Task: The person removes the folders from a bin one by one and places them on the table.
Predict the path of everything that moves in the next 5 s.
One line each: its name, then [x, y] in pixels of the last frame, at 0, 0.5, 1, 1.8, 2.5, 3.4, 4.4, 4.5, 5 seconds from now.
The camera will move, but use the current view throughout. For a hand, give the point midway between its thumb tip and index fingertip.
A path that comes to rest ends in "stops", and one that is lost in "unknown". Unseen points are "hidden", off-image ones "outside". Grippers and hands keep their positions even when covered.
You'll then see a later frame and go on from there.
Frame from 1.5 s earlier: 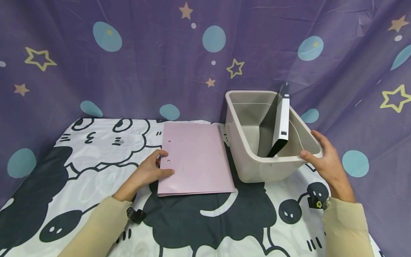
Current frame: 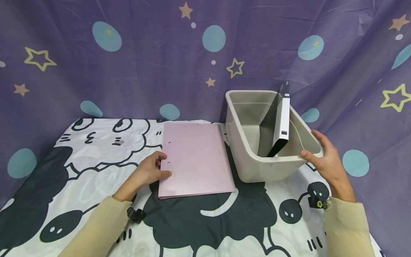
left hand: [164, 165] [163, 165] [161, 162] [166, 160] [175, 162] [199, 162] [223, 159] [226, 159] [234, 155]

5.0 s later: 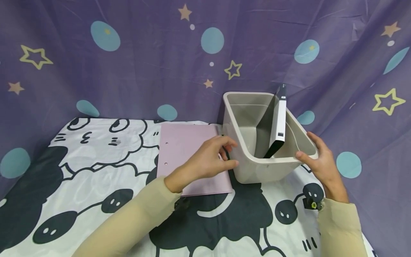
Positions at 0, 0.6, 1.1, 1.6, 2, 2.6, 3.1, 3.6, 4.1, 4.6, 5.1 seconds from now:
black folder with white spine label: [272, 126] [272, 126] [272, 126] [272, 126] [272, 126] [275, 120] [274, 120] [267, 121] [258, 119] stops
left hand: [232, 156] [243, 151] [255, 148] [266, 144] [274, 142] [284, 141] [282, 139] [270, 135] [256, 131] [257, 131] [262, 129]

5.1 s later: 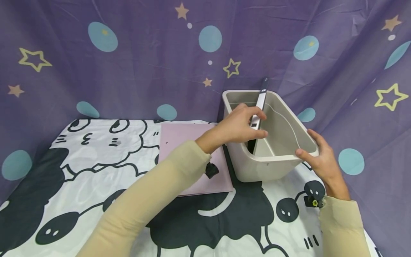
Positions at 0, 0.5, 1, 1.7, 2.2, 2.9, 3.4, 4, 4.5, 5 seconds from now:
black folder with white spine label: [258, 119] [257, 119] [257, 118] [256, 118] [255, 118] [250, 117] [250, 117] stops
left hand: [261, 127] [262, 121] [264, 120] [256, 120] [252, 120] [245, 115] [244, 113] [243, 110] [237, 109] [238, 108]

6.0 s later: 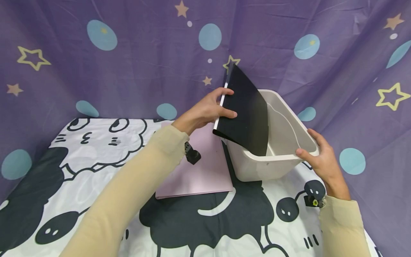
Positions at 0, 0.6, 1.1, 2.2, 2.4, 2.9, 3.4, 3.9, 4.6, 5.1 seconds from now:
black folder with white spine label: [245, 112] [243, 110] [239, 110] [233, 110] [231, 110] [224, 110] [216, 110] [210, 112] [203, 117] [196, 120]
left hand: [231, 104] [222, 103] [217, 103] [205, 107] [203, 107] [195, 107] [185, 107] [177, 110] [168, 116] [161, 120]

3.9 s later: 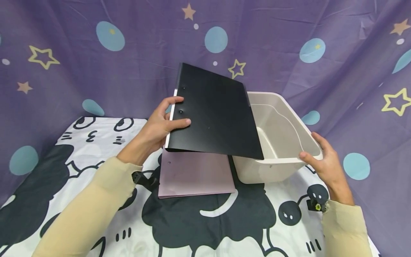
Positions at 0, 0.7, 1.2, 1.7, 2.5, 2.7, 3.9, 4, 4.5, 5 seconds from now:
black folder with white spine label: [215, 114] [207, 118] [200, 121] [195, 126] [180, 129] [176, 128] [153, 132] [151, 132] [144, 137] [139, 141]
left hand: [182, 111] [173, 117] [166, 121] [160, 126] [143, 131] [138, 132] [115, 136] [113, 137] [104, 140] [103, 145]

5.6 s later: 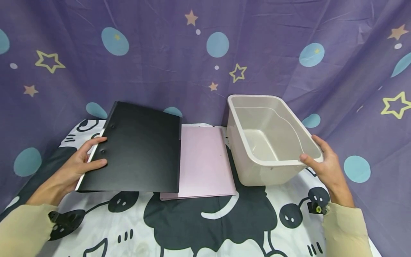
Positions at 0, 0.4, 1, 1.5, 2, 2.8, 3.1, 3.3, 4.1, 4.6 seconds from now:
black folder with white spine label: [137, 147] [133, 148] [128, 151] [125, 152] [120, 153] [119, 155] [119, 156] [119, 157] [120, 160] [120, 161]
left hand: [101, 148] [97, 149] [93, 152] [89, 152] [85, 153] [84, 153] [86, 155] [87, 156] [88, 161] [88, 162]

